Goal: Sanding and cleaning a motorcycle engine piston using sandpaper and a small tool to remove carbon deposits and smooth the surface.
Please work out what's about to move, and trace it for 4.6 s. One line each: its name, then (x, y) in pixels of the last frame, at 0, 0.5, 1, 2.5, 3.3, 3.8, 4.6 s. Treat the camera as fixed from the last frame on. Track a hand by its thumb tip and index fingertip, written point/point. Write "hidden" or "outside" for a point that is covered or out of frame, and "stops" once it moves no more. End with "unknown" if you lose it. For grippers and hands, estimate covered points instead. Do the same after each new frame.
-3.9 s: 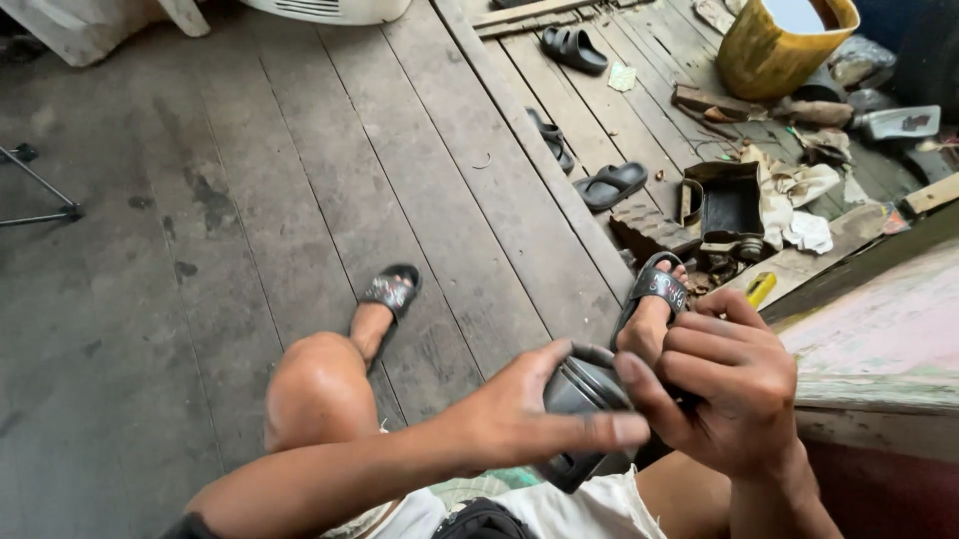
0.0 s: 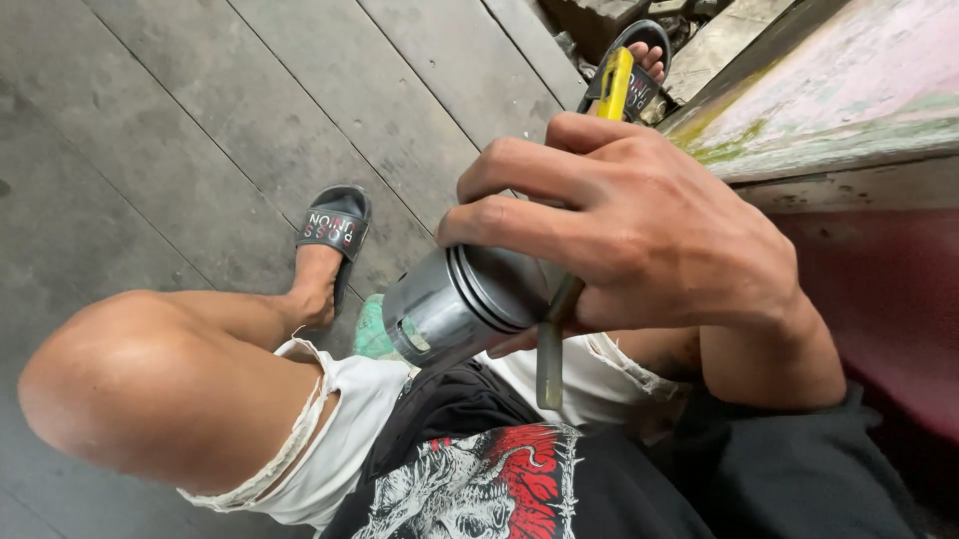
silver metal piston: (462, 302) (462, 309) (449, 297) (438, 276) (466, 263) (508, 234) (572, 266)
yellow-handled tool with sandpaper: (581, 247) (568, 262) (566, 244) (562, 214) (566, 216) (612, 255) (693, 290)
right hand: (495, 304)/(456, 229) (523, 294)/(449, 241) (544, 265)/(440, 228) (485, 326)/(507, 266) (495, 322)/(524, 258) (526, 316)/(571, 284) (574, 320)/(623, 294)

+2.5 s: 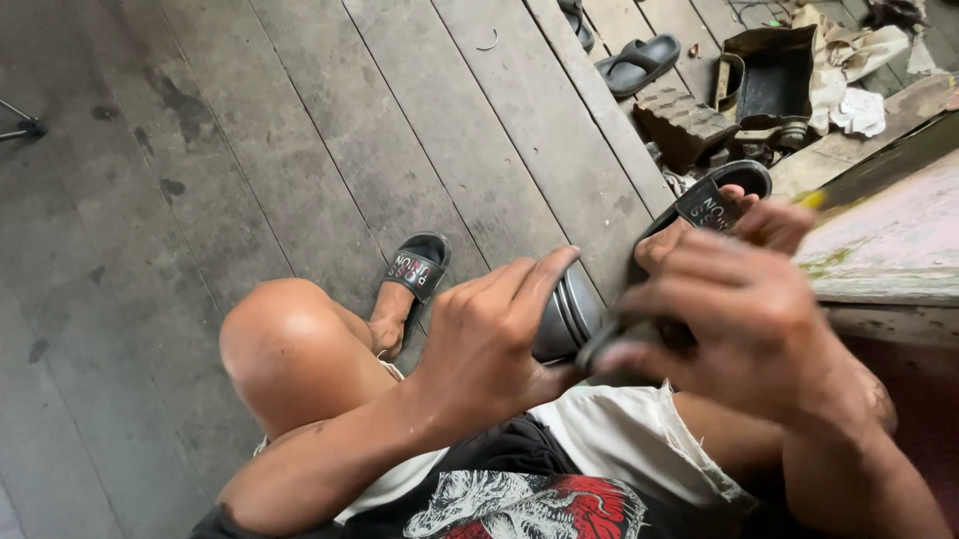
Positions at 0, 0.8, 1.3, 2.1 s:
silver metal piston: (557, 314) (582, 309) (629, 292) (680, 332)
yellow-handled tool with sandpaper: (682, 284) (687, 287) (729, 328) (803, 374)
left hand: (604, 351)/(567, 246) (576, 348)/(591, 237) (611, 325)/(648, 210) (709, 373)/(730, 257)
right hand: (592, 367)/(619, 319) (602, 366)/(639, 316) (634, 366)/(684, 346) (677, 379)/(733, 365)

